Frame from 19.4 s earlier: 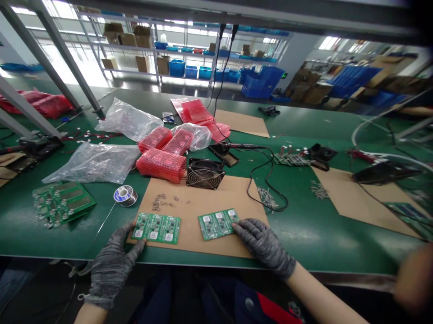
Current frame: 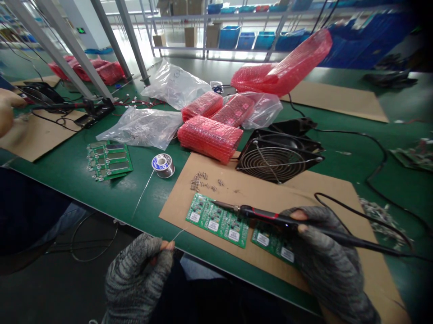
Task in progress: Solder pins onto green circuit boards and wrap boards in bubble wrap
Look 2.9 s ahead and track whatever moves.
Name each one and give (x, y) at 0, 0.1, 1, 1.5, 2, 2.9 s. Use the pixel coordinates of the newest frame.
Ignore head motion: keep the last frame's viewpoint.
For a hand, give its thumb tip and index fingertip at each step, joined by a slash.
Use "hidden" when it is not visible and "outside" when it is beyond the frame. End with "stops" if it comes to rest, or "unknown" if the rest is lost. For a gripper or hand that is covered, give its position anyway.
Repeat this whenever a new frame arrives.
black and red soldering iron: (279, 221) (279, 221) (279, 221) (280, 221) (319, 228) (305, 233)
strand of solder wire: (174, 239) (174, 240) (175, 238) (176, 237) (188, 243) (193, 244)
left hand: (166, 247)/(161, 245) (166, 248)/(162, 245) (168, 246)/(163, 245) (169, 246)/(163, 243) (179, 249)/(176, 248) (183, 251)/(183, 248)
right hand: (299, 225)/(300, 217) (300, 225)/(299, 217) (299, 227)/(298, 217) (297, 225)/(298, 216) (359, 239)/(356, 234) (340, 237)/(338, 233)

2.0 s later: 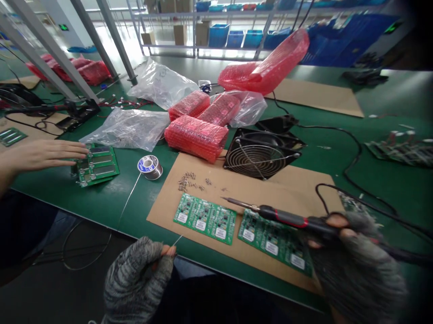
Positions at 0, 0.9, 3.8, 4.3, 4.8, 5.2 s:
black and red soldering iron: (298, 221) (285, 227) (335, 238) (354, 253) stops
strand of solder wire: (174, 245) (179, 245) (198, 242) (239, 248) stops
left hand: (165, 251)/(162, 250) (170, 253)/(169, 249) (189, 251)/(187, 247) (230, 250)/(229, 248) stops
right hand: (331, 229)/(329, 224) (315, 229)/(314, 225) (384, 252)/(390, 246) (413, 273)/(412, 266) (412, 273)/(411, 267) (409, 271)/(407, 264)

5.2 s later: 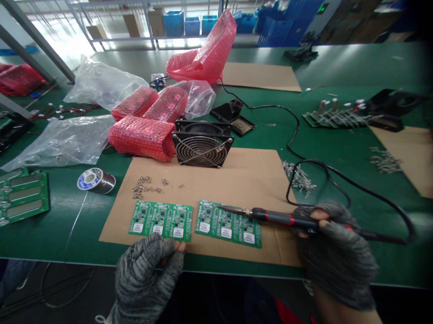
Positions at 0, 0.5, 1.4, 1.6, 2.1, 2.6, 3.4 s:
black and red soldering iron: (282, 220) (293, 222) (312, 226) (312, 227) (312, 227) (342, 235) (340, 238)
strand of solder wire: (185, 242) (184, 242) (210, 243) (210, 243) (211, 240) (221, 244) (236, 241)
left hand: (176, 247)/(174, 245) (174, 250)/(170, 244) (201, 245)/(201, 243) (202, 246)/(201, 245) (203, 244)/(203, 243) (212, 247)/(212, 246) (227, 242)/(230, 244)

